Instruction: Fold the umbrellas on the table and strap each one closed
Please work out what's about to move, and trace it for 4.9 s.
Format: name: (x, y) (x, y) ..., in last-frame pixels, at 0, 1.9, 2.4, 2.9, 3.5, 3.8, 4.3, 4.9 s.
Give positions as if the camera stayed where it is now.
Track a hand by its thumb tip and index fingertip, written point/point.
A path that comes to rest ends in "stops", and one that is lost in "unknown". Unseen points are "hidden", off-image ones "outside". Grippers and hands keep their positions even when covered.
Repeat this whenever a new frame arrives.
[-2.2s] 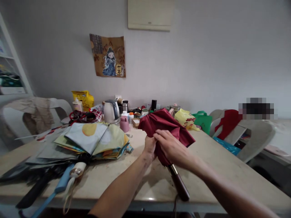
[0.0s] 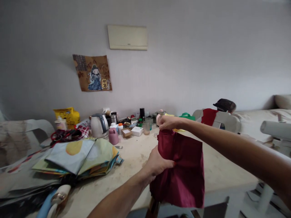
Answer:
burgundy umbrella with wooden handle: (177, 171) hidden (154, 144) (157, 147) (160, 150) (158, 148) (160, 147) (168, 148)
right hand: (162, 128)/(165, 126) (159, 127)/(155, 127) (149, 131)/(163, 104) (152, 120)/(153, 113) (153, 112)/(154, 115) (159, 121)/(154, 109) (157, 114)/(162, 119) (156, 121)/(159, 122)

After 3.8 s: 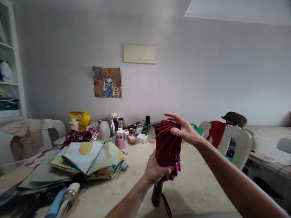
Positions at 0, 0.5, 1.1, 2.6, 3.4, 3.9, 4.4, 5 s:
burgundy umbrella with wooden handle: (167, 154) (169, 154) (177, 156) (163, 155) (170, 157) (166, 157) stops
left hand: (175, 169)/(168, 150) (177, 167)/(166, 152) (182, 169)/(169, 154) (168, 172)/(165, 156) (170, 176)/(171, 155) (165, 175)/(169, 156) (167, 176)/(172, 157) (173, 173)/(172, 159)
right hand: (170, 128)/(164, 117) (169, 122)/(173, 127) (166, 129)/(169, 129) (185, 136)/(180, 131) (178, 133)/(180, 136) (185, 121)/(184, 120) (181, 143)/(174, 112) (163, 129)/(174, 111)

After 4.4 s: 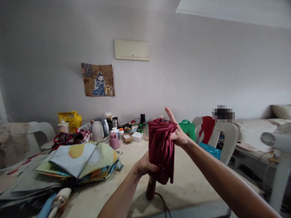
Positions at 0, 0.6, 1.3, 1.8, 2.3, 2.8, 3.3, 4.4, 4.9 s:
burgundy umbrella with wooden handle: (161, 154) (160, 153) (162, 155) (162, 155) (160, 156) (158, 155) (159, 151) (165, 153) (161, 143)
left hand: (160, 173)/(165, 154) (166, 170)/(166, 156) (162, 182)/(168, 166) (169, 158)/(165, 140) (158, 165)/(167, 148) (154, 166)/(164, 153) unknown
right hand: (172, 141)/(166, 110) (155, 127)/(167, 108) (160, 127)/(170, 112) (157, 128)/(167, 113) unknown

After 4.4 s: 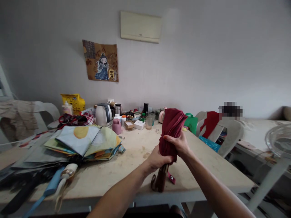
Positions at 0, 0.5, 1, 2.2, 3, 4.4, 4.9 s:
burgundy umbrella with wooden handle: (170, 142) (166, 132) (165, 130) (162, 134) (161, 134) (154, 129) (154, 128)
left hand: (175, 161)/(174, 151) (170, 144)/(167, 135) (160, 138)/(162, 131) unknown
right hand: (164, 136)/(168, 129) (161, 129)/(164, 123) (161, 135)/(162, 127) (160, 133)/(159, 131) (157, 135)/(157, 133) (163, 139)/(165, 145) (156, 137)/(157, 143)

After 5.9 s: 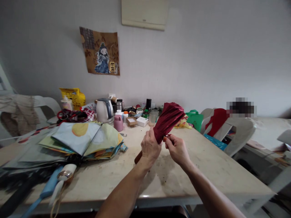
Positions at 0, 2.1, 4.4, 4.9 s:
burgundy umbrella with wooden handle: (163, 126) (204, 139) stops
colorful floral umbrella with white handle: (82, 142) (82, 142) (163, 149) (152, 153)
left hand: (159, 138)/(154, 126) (168, 145)/(167, 142) (165, 119)/(162, 107) (119, 140)/(123, 132)
right hand: (165, 137)/(167, 146) (211, 148)/(212, 145) unknown

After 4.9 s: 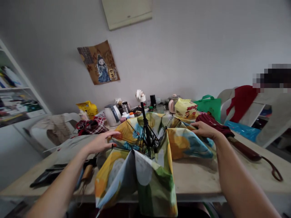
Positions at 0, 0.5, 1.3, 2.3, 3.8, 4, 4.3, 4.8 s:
colorful floral umbrella with white handle: (149, 151) (139, 157) (144, 165) (136, 172) (132, 184) (133, 182) (123, 191) (130, 178)
left hand: (117, 142)/(121, 134) (99, 145)/(103, 144) (99, 152)/(104, 151) (87, 177)/(101, 170) (100, 176)/(116, 156) (90, 177)/(107, 166) (114, 191)/(126, 153) (131, 171)/(137, 158)
right hand: (187, 133)/(186, 132) (191, 139)/(196, 143) (217, 151)/(212, 148) unknown

